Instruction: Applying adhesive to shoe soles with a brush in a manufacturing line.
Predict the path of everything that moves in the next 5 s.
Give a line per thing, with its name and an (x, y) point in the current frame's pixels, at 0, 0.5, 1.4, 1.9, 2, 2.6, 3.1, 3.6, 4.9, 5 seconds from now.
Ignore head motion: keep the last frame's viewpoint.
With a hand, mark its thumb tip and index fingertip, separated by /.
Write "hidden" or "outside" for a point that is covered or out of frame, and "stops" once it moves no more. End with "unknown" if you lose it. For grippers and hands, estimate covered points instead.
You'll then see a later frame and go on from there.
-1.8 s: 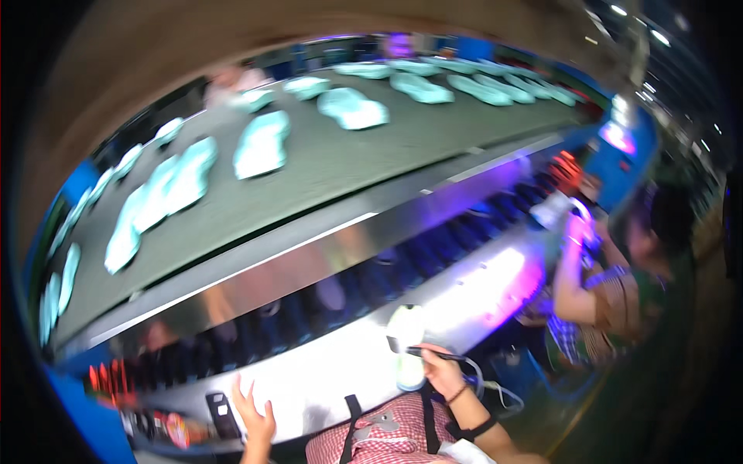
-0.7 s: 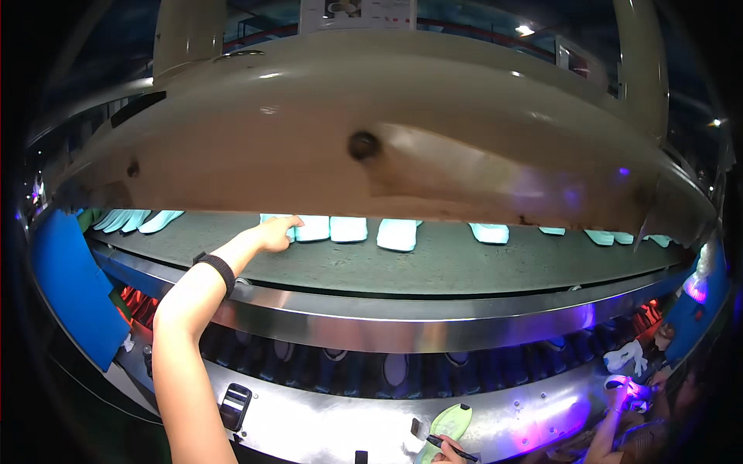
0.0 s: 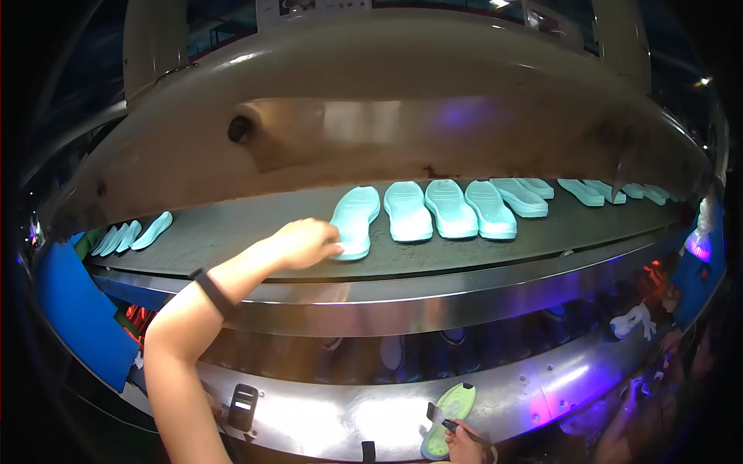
turquoise shoe sole: (354, 220) (297, 323) (378, 413) (389, 416) (383, 411) (379, 417) (366, 406) (325, 390) (372, 377) (385, 385)
black glue brush with tube: (455, 428) (463, 421) (413, 410) (399, 397) (388, 414) (394, 434) (396, 439) (398, 447) (398, 454) (394, 447)
left hand: (341, 254)/(338, 246) (277, 380)/(299, 356) (342, 393)/(390, 394) (354, 399)/(395, 397) (351, 396)/(389, 392) (345, 394)/(389, 391) (325, 388)/(375, 384) (276, 387)/(331, 366) (329, 400)/(365, 394) (339, 401)/(370, 396)
right hand: (457, 430)/(447, 429) (462, 425)/(464, 417) (410, 412)/(408, 401) (389, 399)/(390, 391) (380, 415)/(381, 405) (382, 433)/(379, 423) (390, 441)/(386, 429) (393, 451)/(386, 442) (391, 456)/(385, 443) (387, 460)/(378, 448)

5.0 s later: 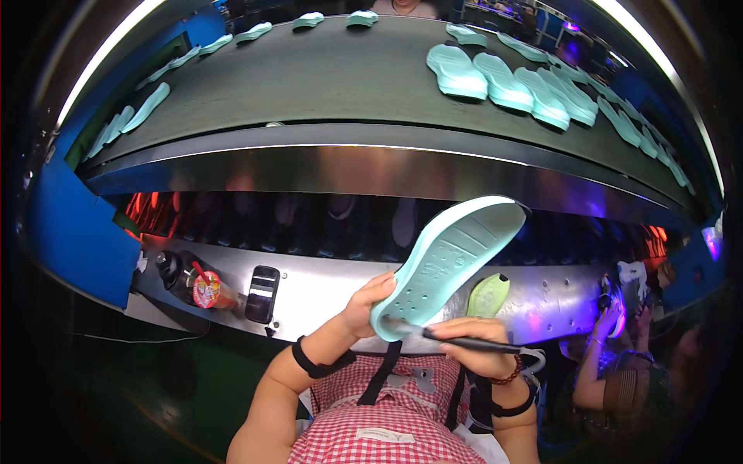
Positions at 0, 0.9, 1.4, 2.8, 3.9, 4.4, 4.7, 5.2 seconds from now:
turquoise shoe sole: (447, 264) (429, 308) (393, 296) (391, 265) (469, 280) (459, 323) (449, 317) (446, 309)
black glue brush with tube: (453, 340) (493, 370) (472, 346) (468, 356) (473, 362) (483, 364) (488, 353) (518, 301)
left hand: (391, 282)/(422, 276) (381, 289)/(410, 300) (364, 262)/(416, 262) (347, 250)/(408, 232) (407, 278)/(442, 280) (432, 310)/(444, 313) (424, 306)/(437, 307) (416, 306)/(439, 308)
right hand: (443, 356)/(437, 341) (476, 365)/(468, 357) (462, 356)/(464, 340) (456, 367)/(454, 355) (455, 381)/(450, 370) (484, 371)/(464, 368) (492, 363)/(475, 352) (500, 302)/(499, 289)

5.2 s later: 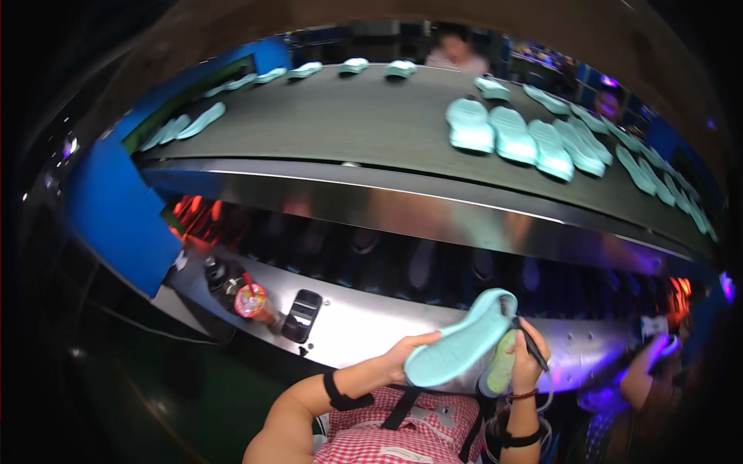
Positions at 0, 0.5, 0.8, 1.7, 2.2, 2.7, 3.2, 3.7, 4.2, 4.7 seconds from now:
turquoise shoe sole: (461, 341) (292, 135) (245, 109) stops
turquoise shoe sole: (470, 125) (470, 125) (470, 125) (422, 237) (462, 346) (454, 340) (459, 345) (463, 341) (466, 329) (465, 306)
black glue brush with tube: (528, 340) (516, 357) (508, 357) (530, 361) (499, 342) (470, 346) (482, 369) (496, 362) (512, 353) (521, 363)
left hand: (435, 336)/(456, 341) (242, 166)/(286, 144) (342, 122)/(336, 111) (388, 291)/(410, 269) (425, 315)/(474, 324) (422, 318)/(457, 318) (425, 314)/(470, 319) (422, 309)/(471, 309) (414, 304)/(472, 305) (407, 293)/(475, 284)
right hand: (511, 339)/(512, 328) (518, 361)/(515, 349) (510, 358)/(506, 348) (525, 364)/(528, 354) (494, 345)/(492, 335) (461, 344)/(464, 333) (466, 378)/(462, 364) (486, 370)/(484, 357) (499, 360)/(500, 348) (507, 368)/(511, 356)

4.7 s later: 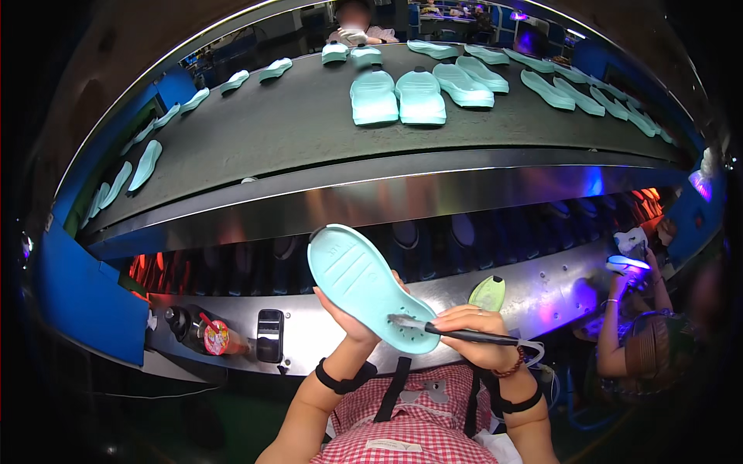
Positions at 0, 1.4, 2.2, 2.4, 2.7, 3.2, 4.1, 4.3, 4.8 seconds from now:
turquoise shoe sole: (369, 289) (457, 316) (427, 321) (394, 316) (413, 323) (404, 311) (414, 271) (413, 268) (433, 257)
black glue brush with tube: (455, 333) (467, 371) (481, 360) (477, 360) (464, 327) (454, 346) (472, 336) (469, 358) (483, 338)
left hand: (314, 290)/(380, 262) (409, 320)/(440, 315) (373, 317)/(398, 316) (355, 296)/(403, 289) (371, 299)/(427, 292) (357, 293)/(420, 276) (371, 299)/(423, 272) (372, 299)/(418, 274) (385, 283)/(428, 266)
right hand: (441, 341)/(439, 328) (464, 381)/(450, 373) (477, 369)/(469, 360) (470, 373)/(467, 358) (451, 334)/(451, 319) (443, 351)/(440, 340) (470, 342)/(463, 331) (462, 355)/(456, 341) (470, 359)/(462, 346)

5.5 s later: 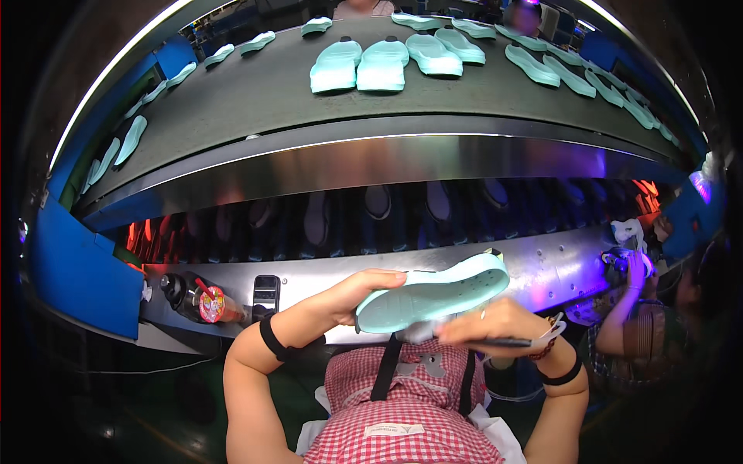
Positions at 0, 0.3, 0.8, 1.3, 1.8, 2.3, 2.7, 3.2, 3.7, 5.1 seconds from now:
turquoise shoe sole: (433, 295) (428, 294) (433, 278) (414, 282) (282, 173) (153, 101) (149, 122) stops
turquoise shoe sole: (336, 66) (336, 66) (336, 66) (336, 66) (336, 66) (336, 66) (292, 57) (297, 196) (423, 303) (380, 258)
black glue brush with tube: (467, 338) (476, 323) (448, 312) (453, 276) (490, 308) (471, 293) (486, 297) (498, 290) (451, 274) (458, 309)
left hand: (406, 277)/(425, 284) (400, 283)/(415, 287) (392, 284)/(419, 281) (390, 286)/(412, 281) (225, 221)/(263, 186) (127, 155)/(160, 128) (336, 98)/(311, 77) (256, 267)/(287, 235) (374, 279)/(426, 278) (297, 271)/(364, 234)
right hand: (467, 344)/(444, 342) (476, 337)/(460, 329) (441, 315)/(435, 305) (447, 281)/(447, 271) (497, 313)/(491, 298) (477, 291)/(472, 281) (479, 302)/(481, 287) (493, 292)/(492, 281) (441, 278)/(441, 266) (441, 332)/(436, 318)

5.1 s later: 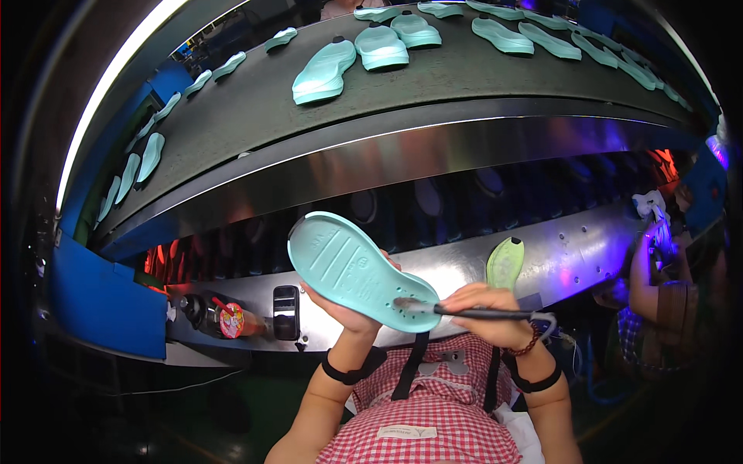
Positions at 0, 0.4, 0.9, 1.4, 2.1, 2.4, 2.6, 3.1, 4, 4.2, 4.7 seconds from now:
turquoise shoe sole: (361, 273) (356, 272) (429, 254) (438, 307) (380, 293) (393, 295) (378, 293) (377, 276) hidden hidden hidden
black glue brush with tube: (464, 312) (468, 328) (456, 329) (474, 333) (464, 320) (429, 325) (447, 351) (453, 345) (456, 293) (464, 287) hidden
left hand: (299, 285)/(360, 242) (292, 278)/(355, 235) (375, 281)/(412, 268) (400, 298)/(427, 301) (339, 269)/(391, 259) (343, 278)/(397, 264) (325, 278)/(381, 257) (323, 270)/(383, 243) (405, 249)/(451, 231) (432, 244)/(477, 230) (502, 248)/(540, 244)
right hand: (448, 336)/(441, 323) (454, 340)/(446, 325) (450, 343)/(439, 329) (475, 349)/(456, 343) (458, 335)/(452, 319) (428, 329)/(423, 319) (439, 354)/(434, 344) (446, 354)/(438, 342) (419, 307)/(419, 292) (415, 303)/(415, 287) (454, 306)/(457, 289)

